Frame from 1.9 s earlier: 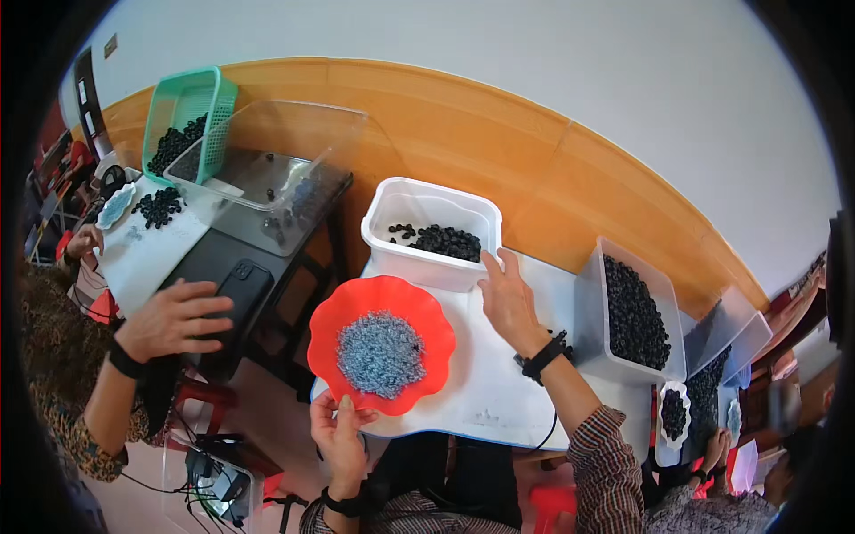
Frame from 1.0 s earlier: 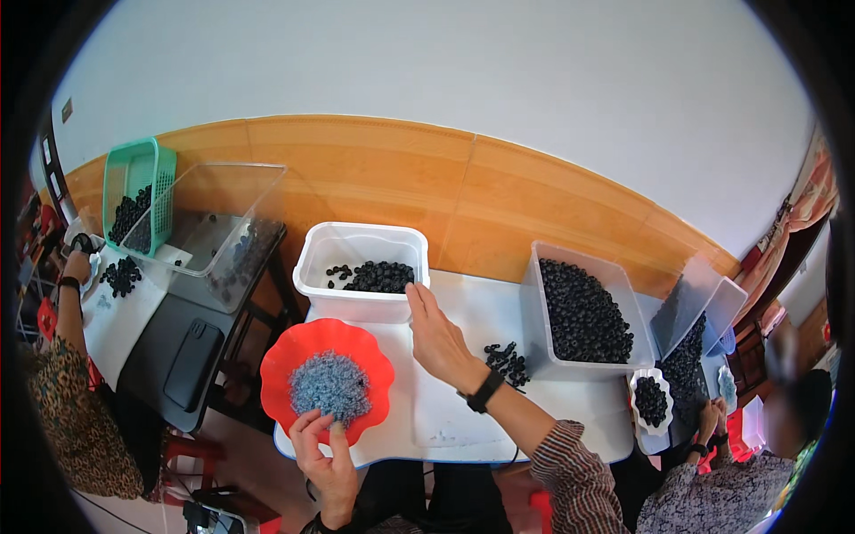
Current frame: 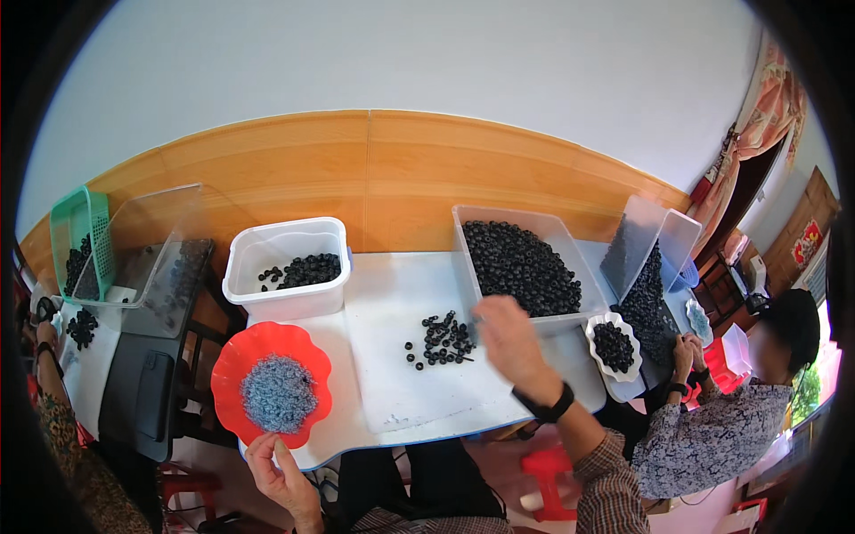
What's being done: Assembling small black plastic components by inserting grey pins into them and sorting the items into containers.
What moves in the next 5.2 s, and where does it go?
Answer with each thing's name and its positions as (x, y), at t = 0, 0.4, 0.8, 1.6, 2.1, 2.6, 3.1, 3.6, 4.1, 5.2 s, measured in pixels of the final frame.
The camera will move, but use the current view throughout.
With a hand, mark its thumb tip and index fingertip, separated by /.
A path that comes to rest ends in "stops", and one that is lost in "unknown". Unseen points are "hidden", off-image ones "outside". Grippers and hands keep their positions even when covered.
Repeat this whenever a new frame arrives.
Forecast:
handful of black plastic parts: hidden hidden hidden (517, 280) (512, 257) (430, 339) hidden hidden hidden hidden
left hand: (278, 445)/(275, 439) (283, 442)/(280, 435) (334, 443)/(332, 439) (399, 430)/(395, 427) (402, 422)/(399, 419) (417, 414)/(412, 402) (455, 394)/(414, 361) (445, 382)/(412, 348) stops
right hand: (485, 327)/(479, 312) (530, 296)/(552, 278) (499, 294)/(524, 263) (508, 286)/(514, 275) (500, 260)/(506, 253) (415, 338)/(420, 328) (423, 331)/(427, 327) (423, 335)/(428, 322) (371, 332)/(350, 314) (515, 276)/(518, 260)

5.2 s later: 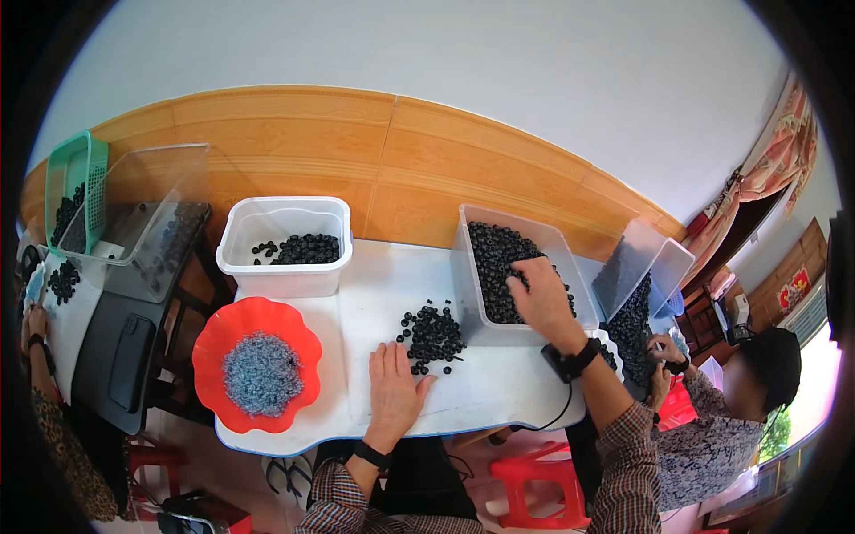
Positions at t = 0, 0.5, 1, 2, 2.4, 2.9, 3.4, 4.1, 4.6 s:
handful of black plastic parts: hidden hidden hidden (500, 286) (509, 270) (400, 327) hidden hidden hidden
right hand: (512, 281)/(517, 267) (503, 293)/(529, 270) (498, 292)/(513, 274) (485, 291)/(495, 280) (496, 271)/(504, 267) (390, 330)/(399, 320) (410, 321)/(417, 315) (407, 325)/(411, 306) (491, 282)/(498, 269)

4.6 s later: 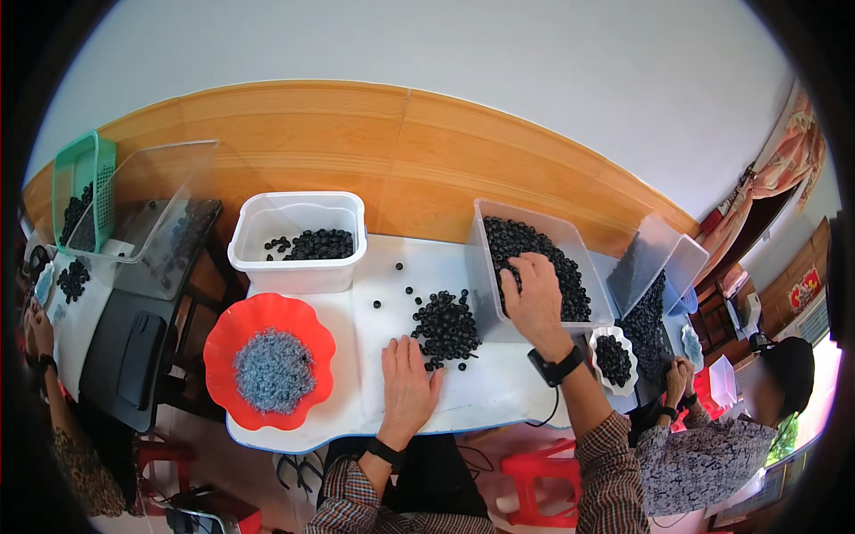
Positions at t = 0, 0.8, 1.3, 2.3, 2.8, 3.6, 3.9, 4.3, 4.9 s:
handful of black plastic parts: hidden (513, 279) (455, 280) hidden hidden hidden hidden hidden hidden
pinch of grey pins: hidden hidden hidden hidden hidden hidden (258, 376) (274, 347) (358, 352)
left hand: (440, 370)/(414, 342) (438, 370)/(414, 343) (439, 370)/(414, 344) (443, 373)/(416, 344) (436, 403)/(407, 373) (290, 417)/(301, 414) (276, 412)/(277, 406) (261, 401)/(258, 391) (375, 403)/(355, 387)
right hand: (507, 277)/(513, 264) (503, 280)/(508, 277) (448, 278)/(453, 271) (449, 307)/(453, 307) (463, 371)/(463, 365) (282, 396)/(273, 360) (282, 381)/(274, 361) (289, 346)/(287, 337) (368, 351)/(367, 346)

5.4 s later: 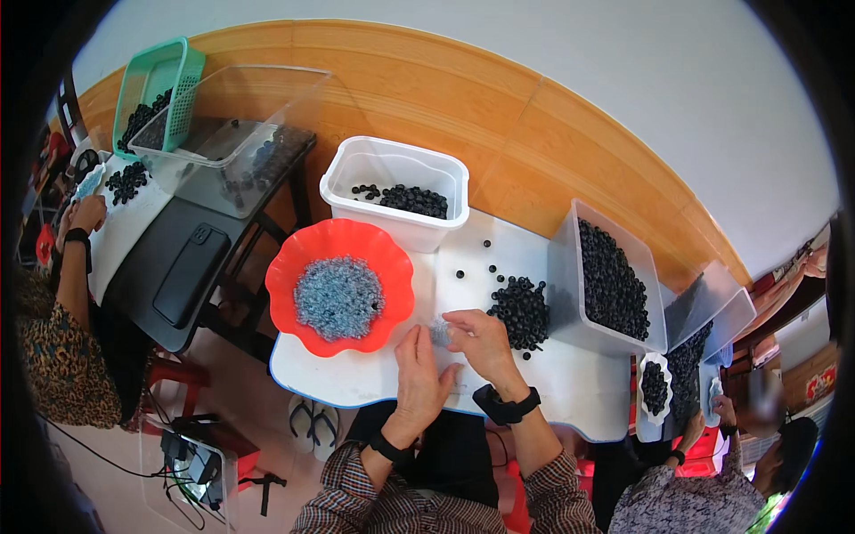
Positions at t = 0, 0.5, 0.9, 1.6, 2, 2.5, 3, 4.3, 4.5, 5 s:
small round black plastic part: hidden hidden hidden hidden hidden hidden hidden (472, 369) (462, 388) (467, 397)
left hand: (452, 367)/(424, 326) (446, 370)/(443, 344) (430, 374)/(427, 354) (440, 368)/(439, 345) (429, 366)/(424, 349) (457, 393)/(461, 379) (456, 396)/(459, 390) (442, 385)/(449, 379) (444, 386)/(453, 382) (449, 392)/(461, 387)
right hand: (451, 330)/(447, 317) (473, 356)/(472, 349) (466, 360)/(466, 350) (471, 349)/(473, 339) (471, 346)/(474, 339) (464, 390)/(463, 387) (486, 380)/(484, 380) (471, 376)/(474, 364) (462, 395)/(465, 385) (469, 406)/(469, 386)

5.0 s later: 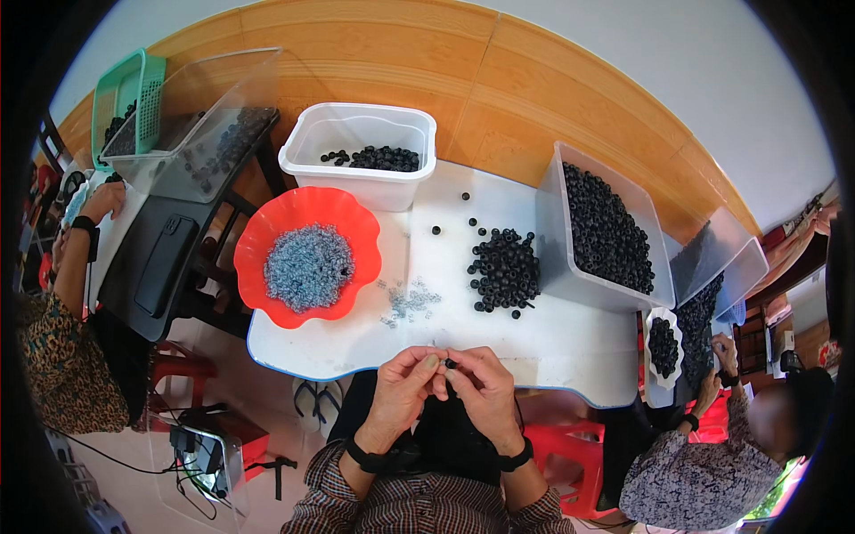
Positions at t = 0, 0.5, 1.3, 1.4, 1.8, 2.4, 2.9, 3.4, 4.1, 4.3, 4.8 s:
small round black plastic part: (449, 363) (450, 363) (447, 366) (448, 367) (448, 370) (472, 386) hidden hidden hidden hidden hidden
right hand: (453, 372)/(451, 351) (454, 372)/(454, 356) (449, 377)/(452, 357) (449, 377)/(453, 355) (449, 380)/(461, 348) (443, 381)/(450, 361) (509, 334)/(509, 326) (494, 323)/(493, 312) (510, 322)/(513, 308) (519, 316)/(520, 296) (512, 323)/(510, 315)

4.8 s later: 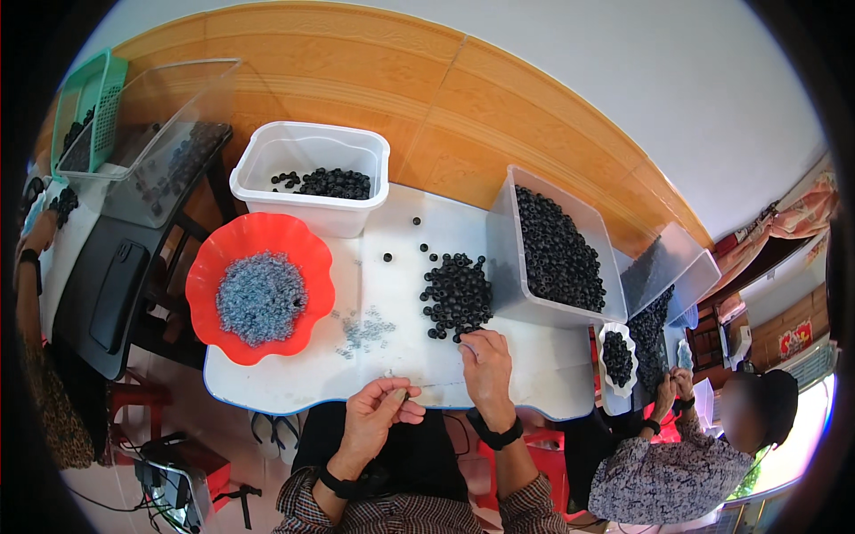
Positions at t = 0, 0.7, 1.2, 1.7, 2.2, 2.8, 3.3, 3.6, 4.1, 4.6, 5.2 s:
handful of black plastic parts: hidden hidden hidden hidden hidden hidden (547, 242) (555, 238) (581, 241) (502, 327) (484, 319)
right hand: (468, 347)/(465, 339) (530, 327)/(531, 319) (565, 261)/(561, 256) (548, 250)/(566, 231) (542, 253)/(555, 231) (546, 257)/(549, 241) (537, 252)/(539, 246) (544, 244)/(548, 243) (569, 229)/(571, 233) (484, 330)/(491, 330) (473, 329)/(483, 314)

